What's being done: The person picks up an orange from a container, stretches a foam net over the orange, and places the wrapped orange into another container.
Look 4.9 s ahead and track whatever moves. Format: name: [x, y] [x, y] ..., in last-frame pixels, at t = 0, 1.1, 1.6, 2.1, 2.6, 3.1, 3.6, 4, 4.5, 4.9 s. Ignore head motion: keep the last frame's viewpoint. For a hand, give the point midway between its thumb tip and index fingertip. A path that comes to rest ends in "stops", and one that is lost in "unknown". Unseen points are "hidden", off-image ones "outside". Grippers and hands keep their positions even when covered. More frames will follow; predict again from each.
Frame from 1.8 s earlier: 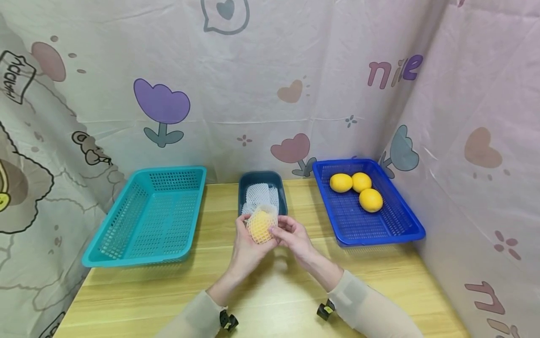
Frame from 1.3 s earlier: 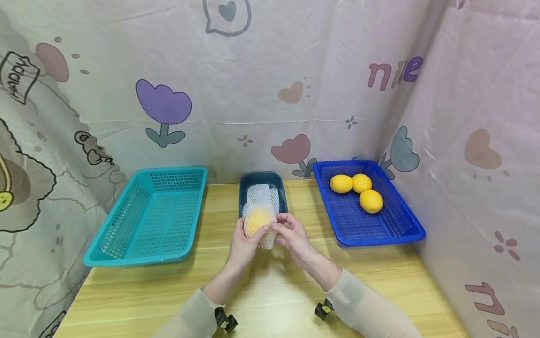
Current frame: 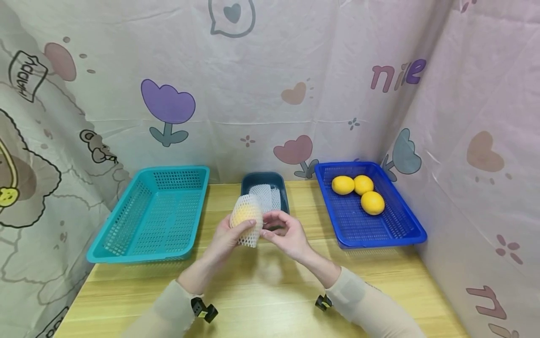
orange in white foam net: [246, 218] [199, 197] [179, 188] [175, 192] [184, 191] [186, 188] [188, 189] [190, 192] stops
left hand: [245, 219] [194, 197] [170, 188] [166, 193] [175, 193] [176, 191] [178, 192] [179, 195] [177, 194] [179, 190]

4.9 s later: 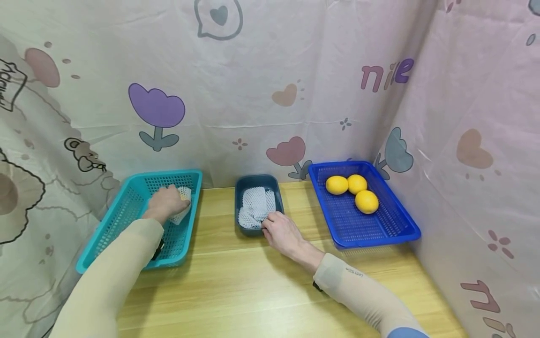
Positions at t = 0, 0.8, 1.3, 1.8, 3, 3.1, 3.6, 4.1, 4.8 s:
left hand: [171, 196] [185, 192] [192, 203] [192, 212] [228, 226] [235, 226] [279, 231] [311, 234] [331, 240]
right hand: [258, 231] [259, 226] [274, 210] [300, 194] [349, 187] [349, 188] [352, 192] [353, 194] [357, 195]

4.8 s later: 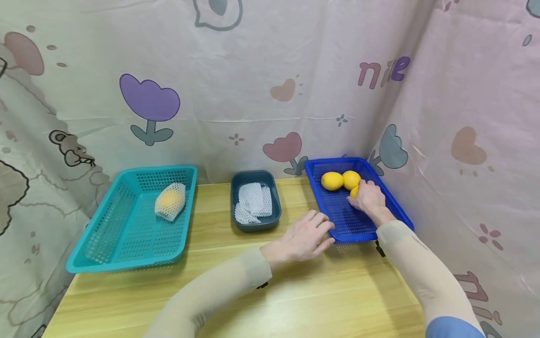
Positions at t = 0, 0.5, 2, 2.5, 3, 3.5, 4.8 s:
orange: [359, 196] [360, 196] [357, 201] [354, 198] [349, 193] [346, 189] [316, 197]
left hand: [329, 235] [335, 239] [336, 240] [336, 240] [334, 240] [334, 239] [294, 212]
right hand: [353, 191] [355, 193] [351, 198] [349, 194] [344, 188] [341, 186] [308, 196]

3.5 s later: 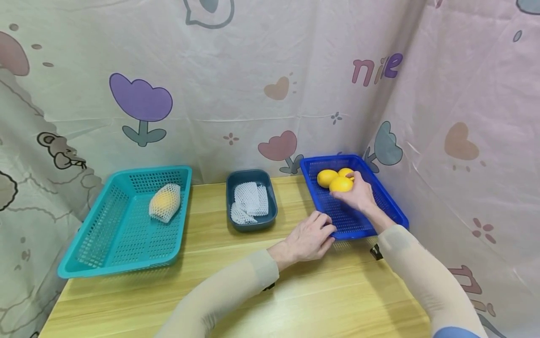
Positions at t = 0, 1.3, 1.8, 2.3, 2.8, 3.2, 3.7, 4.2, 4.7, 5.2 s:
orange: [342, 187] [312, 195] [297, 202] [286, 210] [274, 218] [268, 227] [265, 236] [261, 242] stops
left hand: [330, 237] [291, 211] [274, 207] [268, 210] [263, 218] [261, 226] [261, 236] [258, 242] [257, 245] [254, 237]
right hand: [337, 184] [304, 195] [288, 202] [275, 211] [264, 219] [260, 229] [255, 238] [253, 244] stops

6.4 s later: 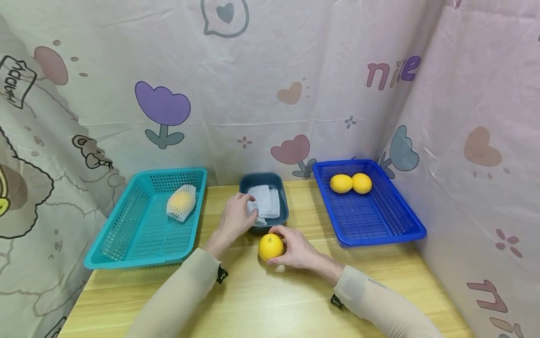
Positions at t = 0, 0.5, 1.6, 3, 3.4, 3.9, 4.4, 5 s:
orange: [271, 248] [270, 249] [271, 248] [264, 249] [264, 249] [264, 249] [256, 248] [256, 248]
white foam net: [260, 197] [262, 198] [265, 199] [268, 199] [270, 199] [273, 197] [279, 199] [282, 189]
left hand: [250, 207] [250, 202] [256, 202] [256, 194] [256, 196] [254, 193] [256, 194] [260, 199]
right hand: [262, 251] [262, 251] [262, 250] [261, 251] [262, 251] [262, 244] [268, 222] [270, 204]

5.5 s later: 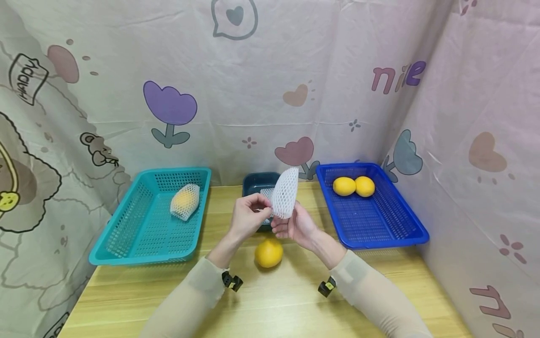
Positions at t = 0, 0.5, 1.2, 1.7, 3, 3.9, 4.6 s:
white foam net: [285, 193] [278, 195] [263, 208] [267, 212] [262, 233] [263, 240] [264, 242]
left hand: [266, 209] [265, 216] [265, 210] [262, 212] [243, 224] [242, 240] [244, 238]
right hand: [276, 207] [272, 210] [273, 207] [272, 212] [267, 232] [270, 241] [267, 243]

